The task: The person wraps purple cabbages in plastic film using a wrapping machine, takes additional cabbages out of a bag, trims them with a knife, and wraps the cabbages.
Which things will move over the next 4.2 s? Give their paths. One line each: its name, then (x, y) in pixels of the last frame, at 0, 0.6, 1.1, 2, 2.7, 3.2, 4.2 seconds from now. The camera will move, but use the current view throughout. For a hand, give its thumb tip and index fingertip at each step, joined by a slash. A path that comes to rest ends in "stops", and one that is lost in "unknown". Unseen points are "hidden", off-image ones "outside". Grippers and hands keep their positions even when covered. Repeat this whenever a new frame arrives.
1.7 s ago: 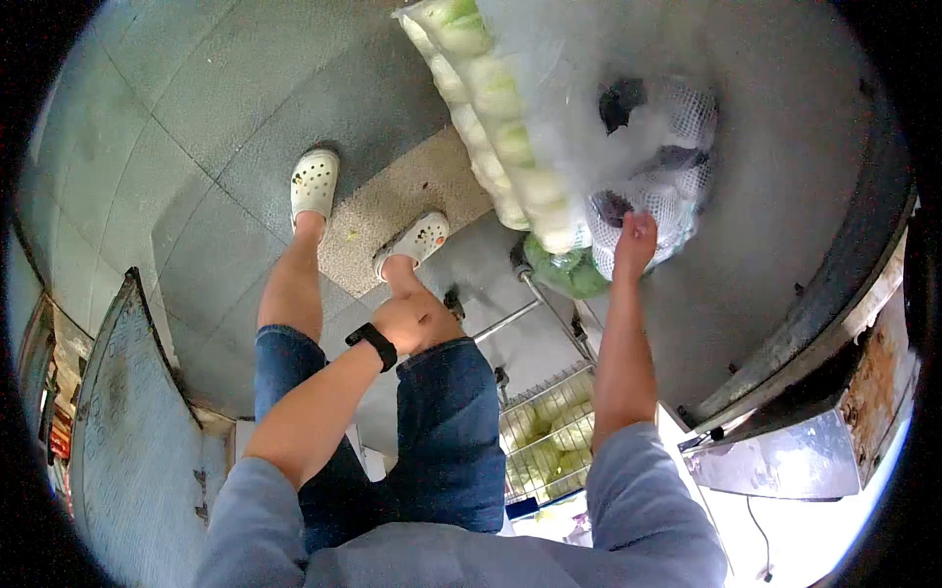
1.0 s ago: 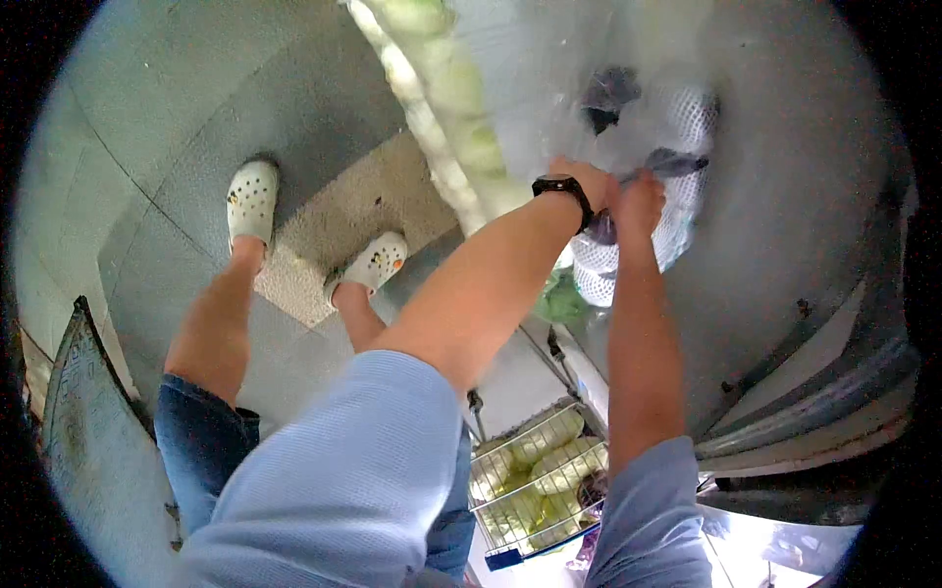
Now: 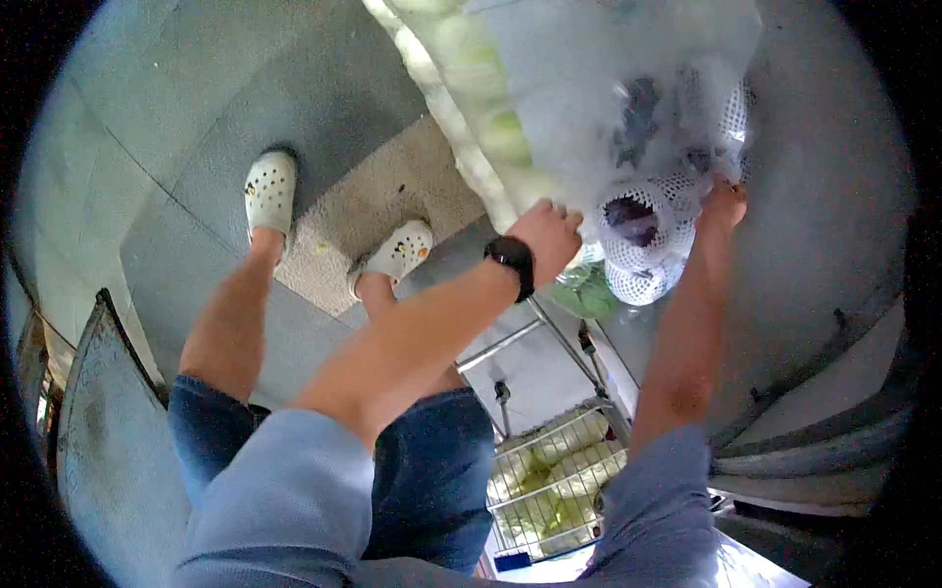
purple cabbage: (634, 222) (634, 222) (643, 225) (629, 213) (732, 569) hidden hidden
white foam net sleeve: (658, 235) (658, 235) (651, 244) (648, 222) (540, 259) hidden hidden
clear plastic bag: (633, 125) (644, 145) (635, 155) outside stops
left hand: (558, 253)/(559, 245) (609, 285)/(604, 267) (616, 296)/(606, 280) (634, 218)/(604, 195) (551, 208)/(532, 186) unknown
right hand: (723, 175)/(730, 178) (650, 258)/(659, 253) (661, 211)/(659, 236) (671, 223)/(668, 223) (636, 266)/(646, 226) unknown

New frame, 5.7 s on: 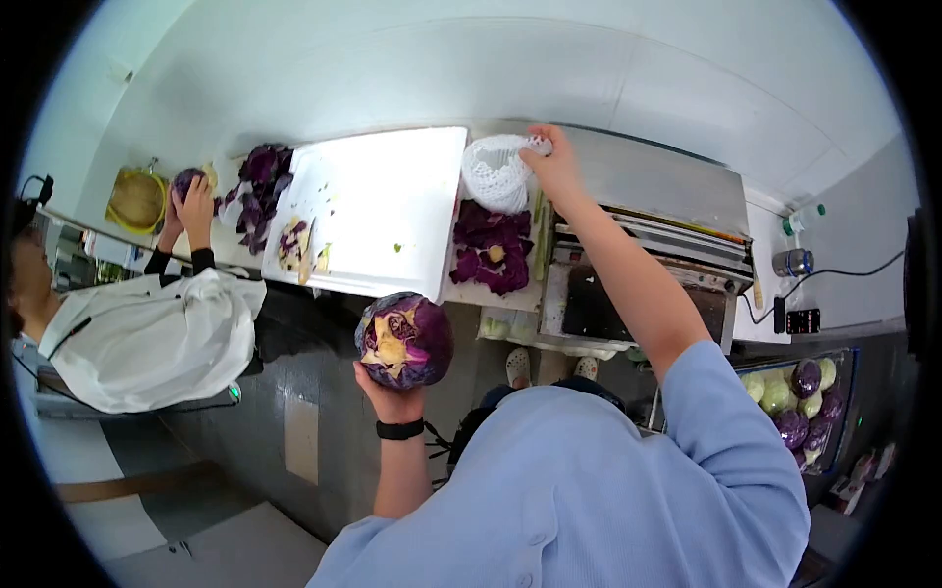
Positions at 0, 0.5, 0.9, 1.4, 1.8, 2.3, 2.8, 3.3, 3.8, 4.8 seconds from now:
purple cabbage: (403, 340) (370, 377) (396, 515) (357, 574) (294, 580) (211, 547) (141, 481) (94, 413) (74, 360) (79, 274)
white foam net sleeve: (497, 172) (486, 409) (500, 455) (428, 452) (430, 406) (245, 404) (192, 383) (167, 356) (143, 341) (120, 324)
left hand: (350, 360)/(380, 323) (322, 406)/(343, 365) (366, 546)/(371, 508) outside/(344, 570) outside/(286, 580) (217, 570)/(211, 553) (142, 498)/(139, 483) (92, 424)/(93, 413) (71, 367)/(73, 357) (75, 272)/(80, 268)
right hand: (523, 153)/(531, 133) (508, 415)/(503, 401) (508, 446)/(509, 437) (435, 438)/(427, 426) (443, 413)/(445, 392) (237, 396)/(239, 402) (191, 381)/(193, 378) (163, 354)/(167, 349) (142, 337)/(143, 335) (120, 325)/(122, 323)

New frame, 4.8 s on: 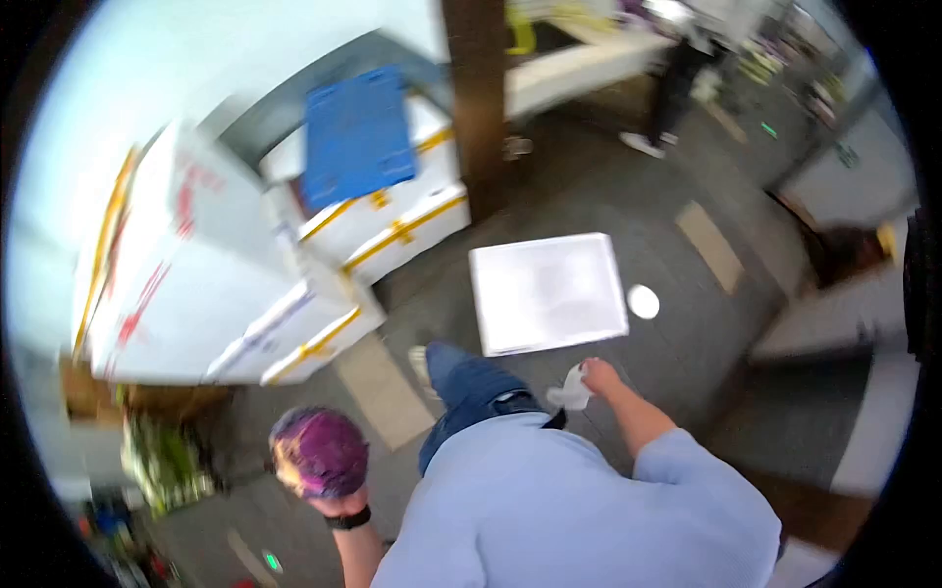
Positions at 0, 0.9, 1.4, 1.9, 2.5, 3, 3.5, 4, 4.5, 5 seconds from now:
purple cabbage: (318, 453) (599, 308) (773, 276) (795, 180) (802, 151) (804, 120) (790, 98) (789, 97) (794, 85) (784, 79)
white foam net sleeve: (571, 391) (604, 504) (736, 446) (758, 369) (818, 276) (813, 265) (817, 231) (804, 162) (804, 126) (794, 115)
left hand: (282, 468)/(301, 429) (588, 280)/(605, 282) (769, 237)/(776, 260) (788, 153)/(790, 168) (797, 135)/(798, 144) (798, 106)/(800, 112) (784, 87)/(786, 93) (786, 88)/(784, 91) (791, 76)/(789, 80) (779, 70)/(778, 74)
right hand: (584, 380)/(581, 370) (612, 502)/(619, 497) (743, 452)/(748, 447) (761, 370)/(762, 367) (824, 279)/(824, 275) (820, 268)/(819, 266) (822, 233)/(821, 231) (805, 160)/(801, 158) (807, 128)/(803, 125) (799, 118)/(796, 113)

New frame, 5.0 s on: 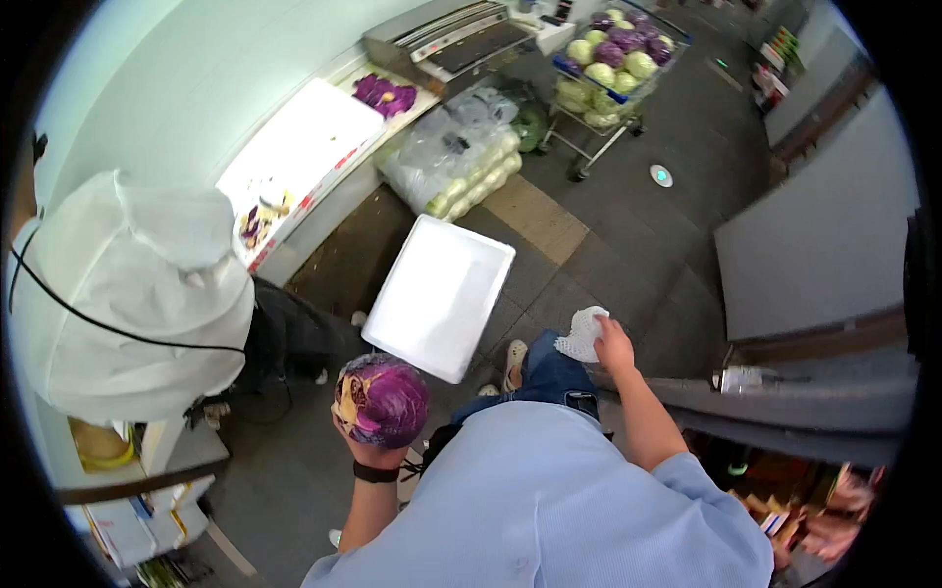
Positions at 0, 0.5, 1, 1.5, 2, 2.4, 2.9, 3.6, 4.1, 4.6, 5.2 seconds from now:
purple cabbage: (381, 400) (418, 343) (457, 202) (507, 17) outside outside (418, 0) outside (414, 11) (415, 12) outside
white foam net sleeve: (583, 334) (455, 257) hidden hidden hidden hidden hidden hidden hidden hidden hidden
small purple leaf scrap: hidden hidden hidden hidden hidden hidden hidden hidden (453, 126) (438, 291) hidden
left hand: (331, 400)/(372, 372) (370, 356)/(393, 328) (418, 212)/(431, 198) outside/(470, 6) outside (434, 4)/outside (408, 3)/outside outside (435, 34)/(432, 30) (429, 206)/(418, 225) (413, 5)/outside
right hand: (600, 340)/(598, 320) (487, 266)/(485, 252) (500, 130)/(481, 148) (526, 8)/(504, 19) outside outside outside (425, 5)/outside outside/(409, 2) stops

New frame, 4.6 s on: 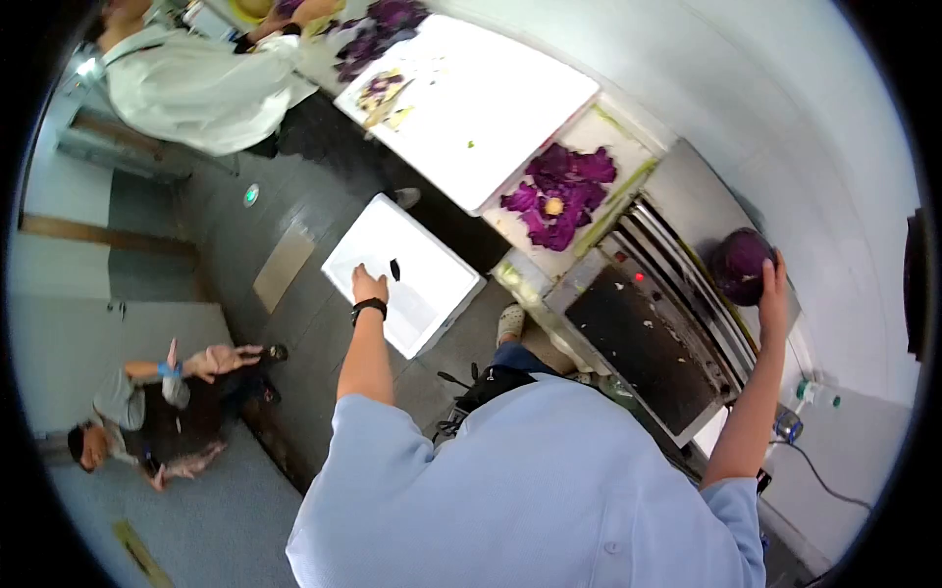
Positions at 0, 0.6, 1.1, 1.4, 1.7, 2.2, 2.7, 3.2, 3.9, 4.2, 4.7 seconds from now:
purple cabbage: (743, 266) (758, 276) (763, 281) (768, 285) (771, 286) (770, 282) (766, 270) (770, 276) (772, 273) (772, 273) (769, 266)
small purple leaf scrap: (395, 269) hidden hidden hidden hidden hidden hidden (458, 303) stops
narrow purple cabbage leaf: hidden hidden hidden hidden hidden (781, 305) (783, 311) (786, 319) (546, 240) (417, 272) (526, 384)
left hand: (381, 277)/(361, 264) (738, 266)/(764, 256) (746, 263)/(761, 265) (754, 270)/(761, 271) (757, 289)/(765, 285) (746, 299)/(756, 296) (754, 299)/(770, 295) (741, 272)/(752, 272) (492, 252)/(496, 250) (401, 298)/(392, 279) (737, 293)/(747, 250)
right hand: (769, 261)/(777, 253) (769, 272)/(779, 249) (774, 265)/(783, 259) (783, 270)/(784, 263) (789, 271)/(786, 265) (773, 267)/(787, 252) (788, 247)/(791, 255) (770, 257)/(788, 258) (794, 248)/(797, 263) (796, 253)/(796, 267) (786, 254)/(790, 253)

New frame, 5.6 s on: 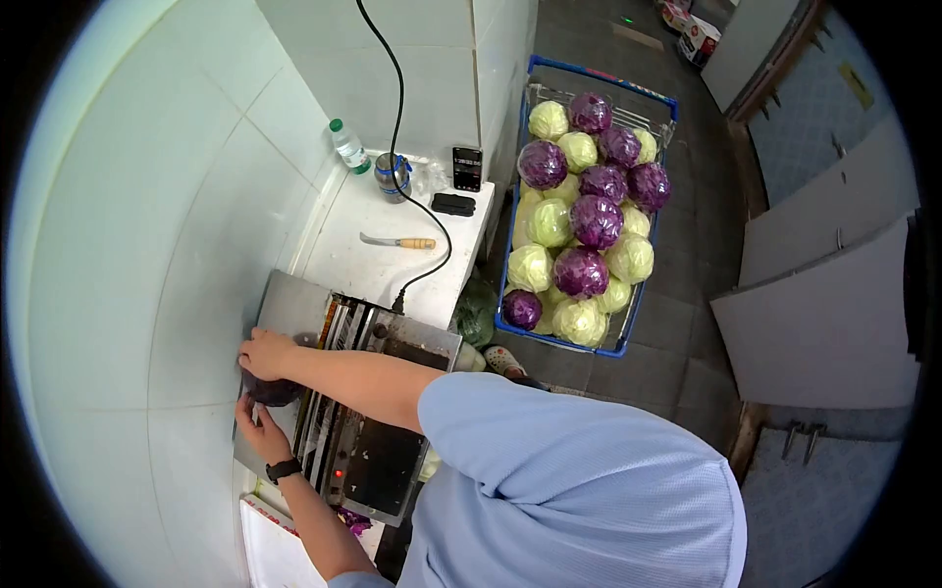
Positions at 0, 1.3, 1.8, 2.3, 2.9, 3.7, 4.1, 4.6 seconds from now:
purple cabbage: (271, 381) (274, 374) (271, 368) (260, 347) (266, 379) (265, 381) stops
broad purple cabbage leaf: hidden hidden (271, 401) (279, 455) (424, 564) (424, 564) (424, 564) hidden
left hand: (261, 406)/(244, 392) (256, 403)/(249, 393) (260, 414)/(255, 409) (259, 464)/(252, 454) (399, 585)/(390, 586) (247, 400)/(242, 392) (248, 405)/(242, 396) (265, 430)/(265, 427)
right hand: (245, 361)/(247, 352) (258, 359)/(258, 354) (239, 367)/(251, 335) (234, 348)/(236, 318) (249, 354)/(241, 348) (260, 358)/(250, 342) (247, 369)/(238, 350) (248, 366)/(240, 351)

